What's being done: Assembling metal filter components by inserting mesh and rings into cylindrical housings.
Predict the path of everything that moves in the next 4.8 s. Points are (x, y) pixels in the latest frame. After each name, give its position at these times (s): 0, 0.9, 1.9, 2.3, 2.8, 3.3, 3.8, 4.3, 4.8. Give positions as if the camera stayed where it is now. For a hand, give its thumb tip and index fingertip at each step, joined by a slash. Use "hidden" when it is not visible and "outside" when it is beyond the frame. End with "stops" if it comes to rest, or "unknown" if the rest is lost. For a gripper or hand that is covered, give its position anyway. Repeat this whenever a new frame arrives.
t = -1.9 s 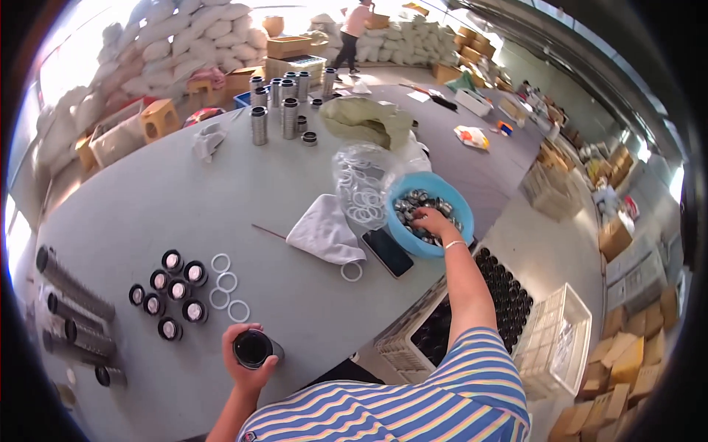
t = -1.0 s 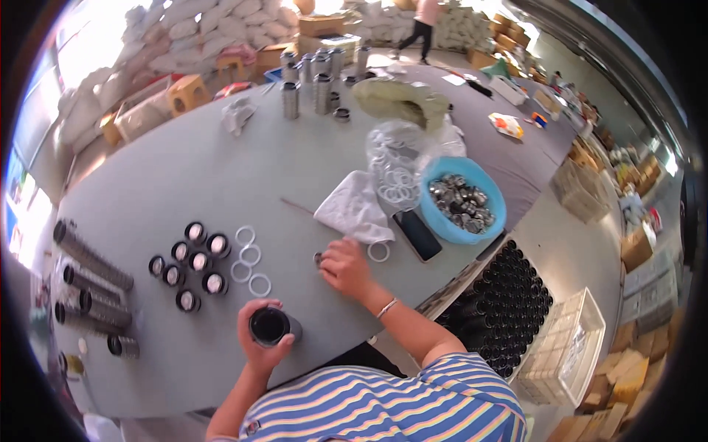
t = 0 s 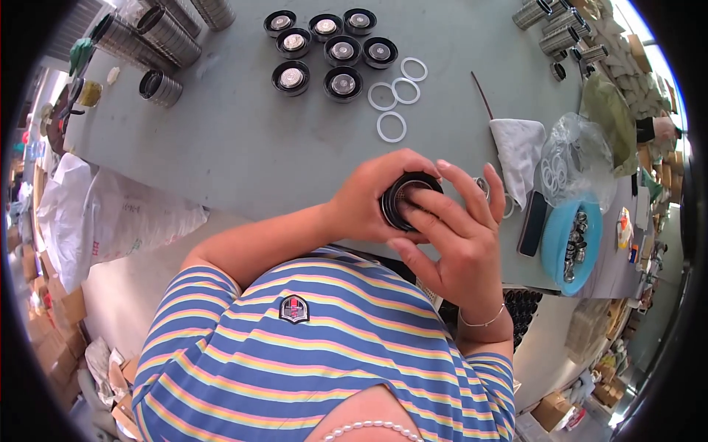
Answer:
stack of black and steel housings: (403, 203) (392, 198) stops
black and steel housing: (410, 201) (320, 118) (277, 110) stops
black and steel housing: hidden (362, 157) (347, 150) (344, 156) stops
black and steel housing: hidden (404, 197) (404, 197) (408, 200) (377, 170) (255, 143) stops
steel mesh filter cup: (407, 203) hidden (277, 110) stops
steel mesh filter cup: hidden (474, 188) (456, 186) (404, 196) (377, 169) (255, 144) stops
steel mesh filter cup: hidden hidden hidden hidden (468, 185) (477, 183) (398, 201) stops
left hand: (427, 236)/(436, 175) (299, 79)/(339, 98) (351, 178)/(361, 140) (398, 240)/(409, 164) (380, 209)/(380, 132) (285, 151)/(250, 111) (401, 231)/(410, 170) stops
right hand: (397, 240)/(410, 210) (481, 194)/(485, 187) (453, 201)/(457, 194) (410, 226)/(410, 209) (462, 208)/(470, 189) (476, 196)/(484, 189) (395, 224)/(401, 205) (374, 240)/(402, 202) (388, 243)/(399, 209)

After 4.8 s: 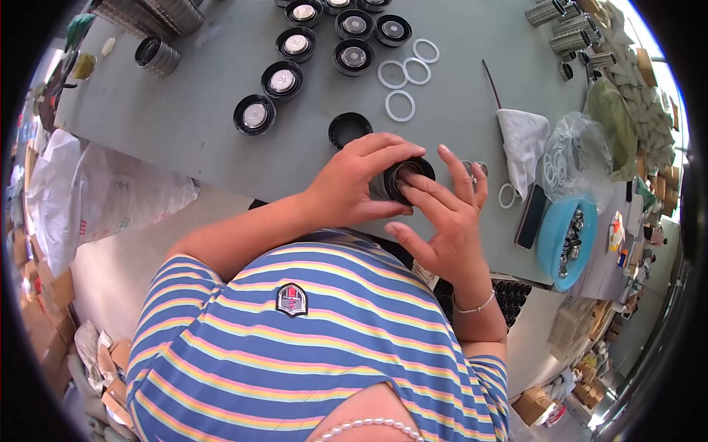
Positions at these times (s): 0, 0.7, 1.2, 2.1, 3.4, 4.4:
stack of black and steel housings: (398, 182) (396, 182) (400, 185) (419, 195) (397, 183) (397, 198)
black and steel housing: (350, 131) (350, 131) (350, 131) (350, 131) (350, 131) (413, 192)
black and steel housing: (410, 180) (409, 182) (413, 187) (416, 193) (237, 110) (237, 110)
steel mesh filter cup: (407, 178) (408, 180) (413, 188) hidden (236, 109) (236, 109)
steel mesh filter cup: (466, 171) (466, 171) (466, 171) hidden (469, 172) (423, 193)
left hand: (405, 210)/(423, 154) (405, 210)/(424, 156) (401, 215)/(438, 164) (400, 223)/(441, 181) (282, 110)/(240, 54) (415, 230)/(442, 162)
right hand: (393, 224)/(406, 190) (398, 221)/(405, 185) (405, 220)/(414, 199) (424, 214)/(411, 192) (467, 186)/(471, 179) (430, 215)/(430, 215)

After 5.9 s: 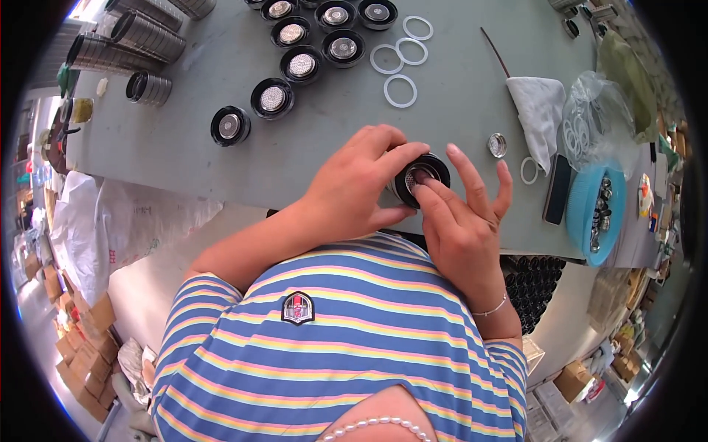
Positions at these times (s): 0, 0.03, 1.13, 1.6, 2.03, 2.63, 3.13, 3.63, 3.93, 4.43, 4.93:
stack of black and steel housings: (412, 183) (411, 182) (415, 177) (387, 169) (423, 173) (399, 171) (401, 170) (400, 170) (400, 170) (396, 173) (407, 175)
black and steel housing: (421, 180) (422, 179) (325, 127) (325, 127) (325, 127) (325, 127) (325, 127) (338, 122) stops
black and steel housing: (416, 174) (416, 174) (416, 174) (386, 168) (455, 171) (489, 146) stops
steel mesh filter cup: (421, 180) (421, 179) (326, 127) (326, 127) (326, 127) (326, 127) (326, 127) (348, 119) (338, 117) stops
steel mesh filter cup: (497, 145) (497, 145) (425, 181) (388, 168) (446, 176) (490, 147) stops
steel mesh filter cup: hidden hidden hidden hidden hidden hidden hidden hidden (438, 143) (436, 171) (431, 196)
left hand: (407, 204)/(425, 149) (406, 204)/(426, 150) (389, 203)/(398, 137) (379, 198)/(402, 147) (419, 189)/(414, 117) (403, 204)/(413, 144) (399, 206)/(409, 140) (340, 135)/(330, 126) (325, 105)/(319, 104) (405, 210)/(409, 148) (410, 207)/(419, 150)
right hand: (426, 206)/(425, 191) (423, 210)/(423, 191) (442, 201)/(436, 193) (392, 206)/(404, 192) (430, 173)/(477, 134) (597, 214)/(603, 213) (586, 207)/(588, 198) (572, 159)/(581, 149) (427, 164)/(422, 139) (432, 186)/(444, 166) (426, 207)/(439, 183)

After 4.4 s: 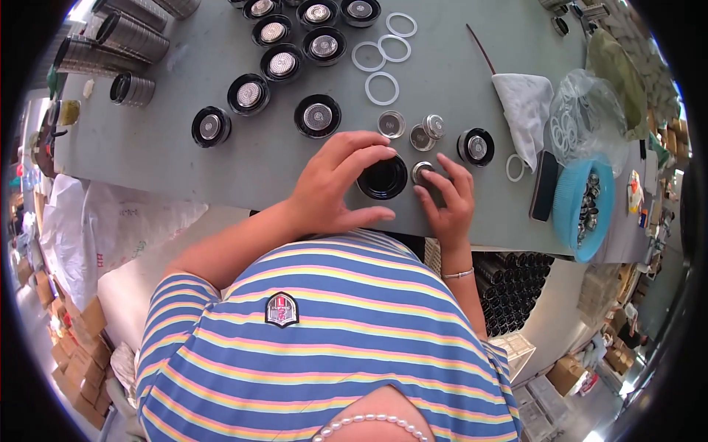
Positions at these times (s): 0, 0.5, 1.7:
steel mesh filter cup: (423, 173) (417, 199) (375, 168)
left hand: (391, 214)/(395, 151) (395, 211)/(405, 153) (382, 196)/(383, 134)
right hand: (419, 188)/(431, 169) (413, 210)/(425, 185) (396, 203)/(400, 175)

